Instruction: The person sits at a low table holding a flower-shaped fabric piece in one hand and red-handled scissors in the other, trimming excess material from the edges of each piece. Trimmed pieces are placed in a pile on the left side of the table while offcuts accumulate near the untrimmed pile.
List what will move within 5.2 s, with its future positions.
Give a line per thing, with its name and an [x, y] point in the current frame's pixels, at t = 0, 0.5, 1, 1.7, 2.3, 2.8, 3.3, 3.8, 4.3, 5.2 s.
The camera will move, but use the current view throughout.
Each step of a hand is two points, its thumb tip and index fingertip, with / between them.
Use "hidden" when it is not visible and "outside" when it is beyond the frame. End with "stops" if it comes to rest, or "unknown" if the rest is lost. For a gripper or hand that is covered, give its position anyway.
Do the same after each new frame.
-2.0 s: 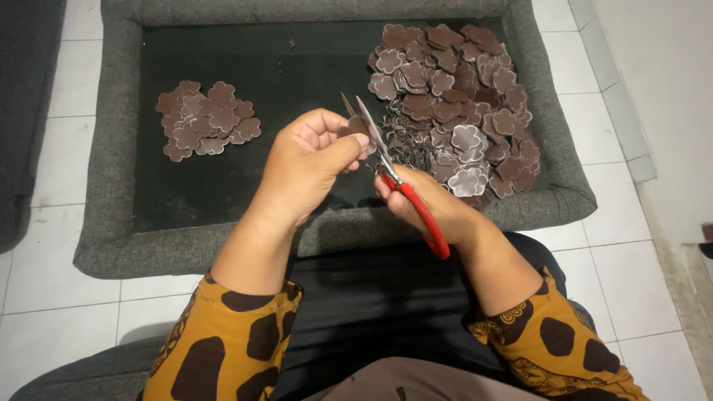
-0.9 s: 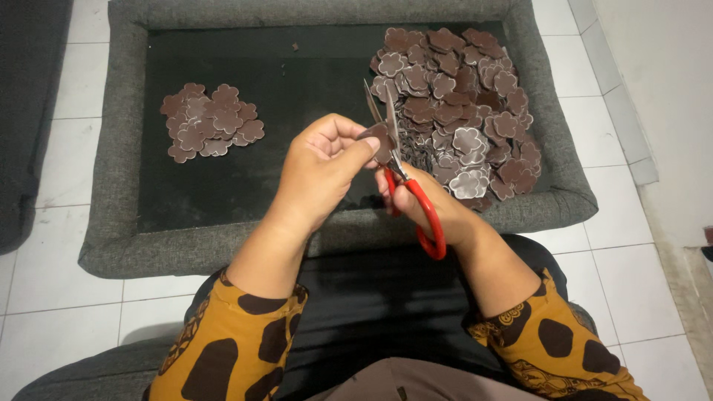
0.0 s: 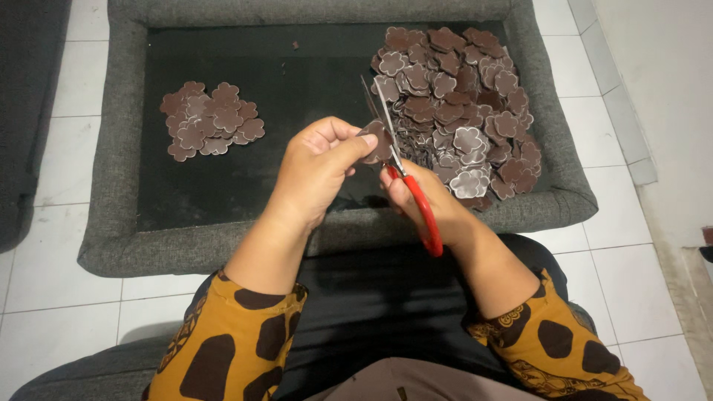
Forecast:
red-handled scissors: [401, 169] [399, 166] [396, 167] [396, 169] [395, 169] [397, 169] [397, 173] [405, 172] [394, 183] [398, 184]
brown flower-shaped fabric piece: [374, 143] [368, 138] [364, 138] [359, 138] [354, 136] [357, 136] [356, 139] [355, 135] [354, 137] [360, 141]
left hand: [368, 139]/[364, 141] [362, 133]/[356, 135] [357, 130]/[352, 136] [355, 126]/[352, 131] [357, 126]/[352, 127] [364, 132]/[355, 129] [363, 133]/[354, 131] [366, 140]/[366, 132] [366, 145]/[359, 134] [370, 150]/[365, 134]
right hand: [393, 183]/[388, 191] [391, 181]/[391, 191] [388, 179]/[389, 194] [387, 180]/[395, 199] [388, 181]/[395, 199] [390, 182]/[395, 196] [390, 184]/[404, 203] [390, 190]/[388, 194] [382, 203]/[384, 202] [389, 203]/[391, 208]

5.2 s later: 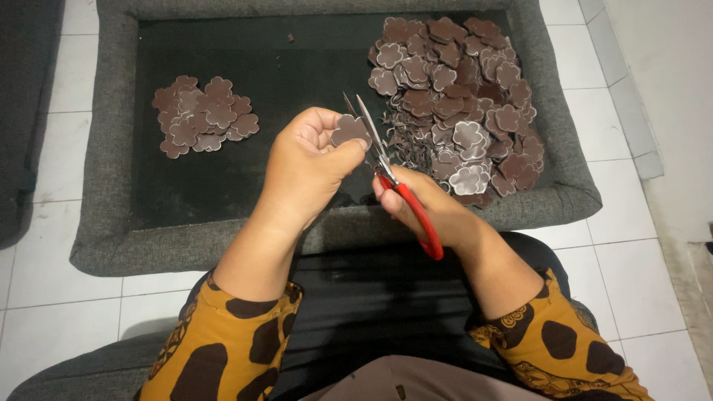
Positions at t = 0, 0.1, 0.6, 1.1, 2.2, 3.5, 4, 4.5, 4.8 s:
left hand: [360, 142]/[354, 125] [361, 142]/[355, 126] [360, 139]/[353, 129] [365, 142]/[357, 131] [363, 140]/[354, 128] [362, 147]/[342, 126] [359, 146]/[339, 125] [362, 146]/[344, 130] [366, 138]/[363, 135]

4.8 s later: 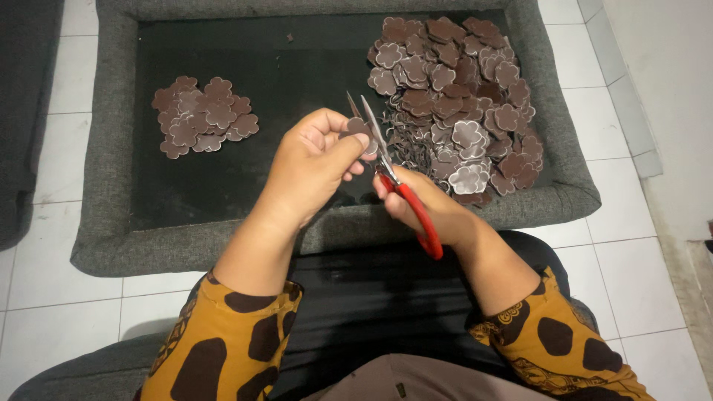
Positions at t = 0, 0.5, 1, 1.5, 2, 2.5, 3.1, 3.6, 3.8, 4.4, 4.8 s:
brown flower-shaped fabric piece: [358, 137] [359, 138] [365, 134] [380, 144] [376, 144] [371, 144] [367, 144] [359, 142] [355, 143] stops
left hand: [364, 137]/[362, 134] [365, 138]/[357, 132] [363, 131]/[357, 129] [376, 147]/[370, 144] [371, 139]/[367, 137] [368, 137]/[362, 136] [365, 136]/[359, 136] stops
right hand: [387, 202]/[384, 198] [390, 208]/[389, 201] [393, 202]/[389, 200] [397, 196]/[384, 195] [390, 189]/[390, 194] [391, 185]/[390, 195] [389, 186]/[393, 199] [389, 182]/[388, 197] [388, 186]/[383, 197] [387, 194]/[384, 205] [384, 195]/[388, 204]

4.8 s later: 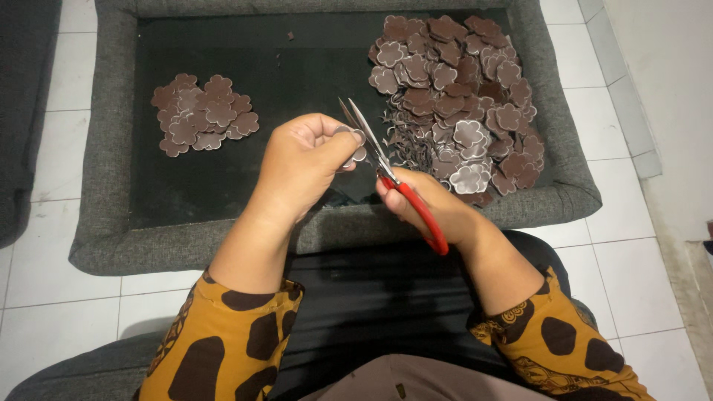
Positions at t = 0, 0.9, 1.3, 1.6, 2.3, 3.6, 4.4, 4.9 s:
red-handled scissors: [391, 176] [397, 154] [425, 150] [415, 135] [426, 134] [444, 170] [450, 166] [452, 161]
brown flower-shaped fabric piece: [351, 144] [346, 130] [339, 133] [339, 131] [322, 126] hidden hidden hidden
left hand: [358, 134]/[356, 139] [345, 136]/[358, 121] [336, 140]/[341, 132] [321, 137]/[338, 129] [317, 133]/[319, 125] [416, 68]/[387, 33] [412, 100]/[409, 81] [424, 108]/[422, 92]
right hand: [383, 194]/[387, 203] [386, 171]/[385, 176] [391, 157]/[394, 157] [376, 139]/[386, 140] [385, 138]/[400, 136] [415, 177]/[416, 179] [413, 169]/[421, 174] [415, 166]/[422, 172]

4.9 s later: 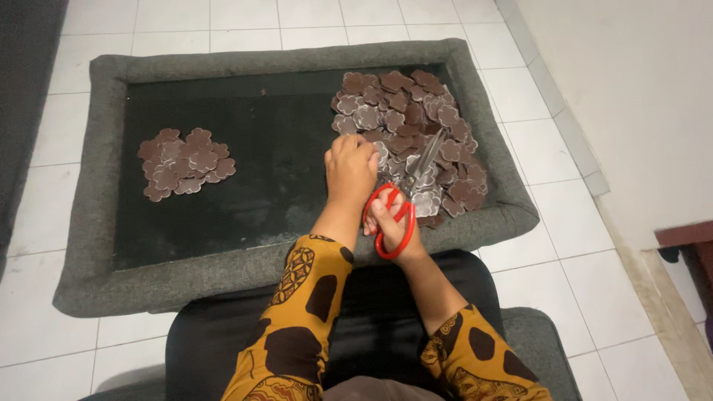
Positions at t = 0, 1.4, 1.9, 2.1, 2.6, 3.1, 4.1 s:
red-handled scissors: [407, 196] [411, 176] [405, 201] [430, 196] [422, 191] [381, 209] [351, 243]
brown flower-shaped fabric piece with white outline: [375, 155] [346, 183] [340, 185] [337, 189] [342, 191] [320, 186] [318, 189]
left hand: [381, 153]/[377, 140] [322, 185]/[322, 151] [338, 199]/[335, 166] [314, 199]/[324, 171] [314, 204]/[320, 173] [322, 195]/[321, 185] [318, 196]/[311, 198]
right hand: [376, 202]/[383, 207] [359, 184]/[378, 180] [359, 208]/[376, 203] [370, 203]/[387, 198] [358, 200]/[383, 193] [343, 229]/[355, 221] [344, 274]/[334, 259]

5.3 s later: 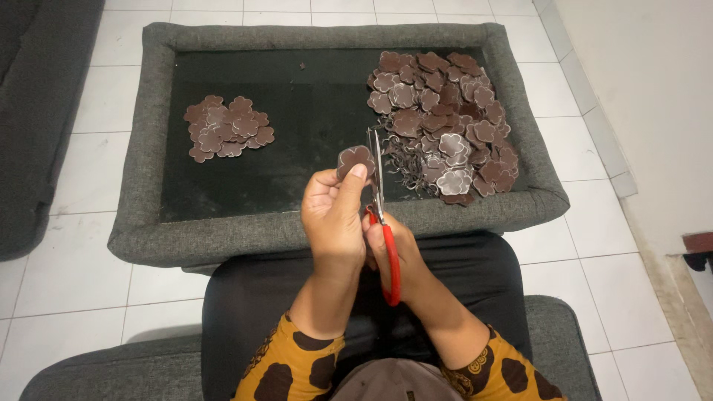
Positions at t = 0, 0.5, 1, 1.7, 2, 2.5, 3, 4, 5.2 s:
red-handled scissors: [382, 217] [385, 219] [387, 222] [393, 211] [394, 209] [392, 205] [391, 199] [389, 212] [387, 219]
brown flower-shaped fabric piece with white outline: [355, 164] [354, 166] [354, 168] [357, 159] [355, 158] [356, 155] [360, 149] [352, 164] [353, 167]
left hand: [357, 171]/[350, 172] [354, 173]/[348, 171] [354, 173]/[349, 172] [358, 165]/[350, 163] [357, 164]/[349, 162] [356, 161]/[348, 159] [362, 154]/[358, 149] [356, 171]/[351, 164] [353, 175]/[331, 146]
right hand: [374, 225]/[364, 240] [377, 227]/[370, 239] [380, 234]/[375, 244] [387, 223]/[386, 232] [386, 222]/[384, 232] [379, 219]/[383, 224] [380, 212]/[379, 218] [381, 232]/[382, 233] [378, 243]/[386, 240]

